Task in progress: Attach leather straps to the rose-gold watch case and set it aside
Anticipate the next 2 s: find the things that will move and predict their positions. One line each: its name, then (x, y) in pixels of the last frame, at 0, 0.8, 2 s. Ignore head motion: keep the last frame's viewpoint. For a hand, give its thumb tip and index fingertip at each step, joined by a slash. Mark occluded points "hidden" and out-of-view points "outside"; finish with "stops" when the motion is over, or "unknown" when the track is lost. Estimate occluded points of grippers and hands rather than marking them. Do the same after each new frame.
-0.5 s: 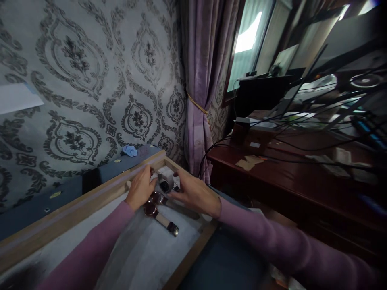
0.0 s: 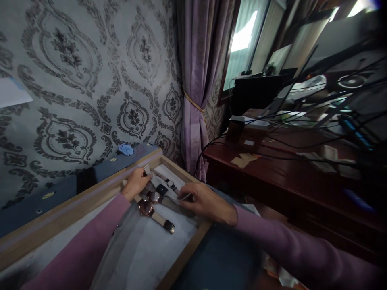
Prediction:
right hand: (181, 202)/(179, 202) (186, 201)/(182, 195) (114, 235)/(112, 238)

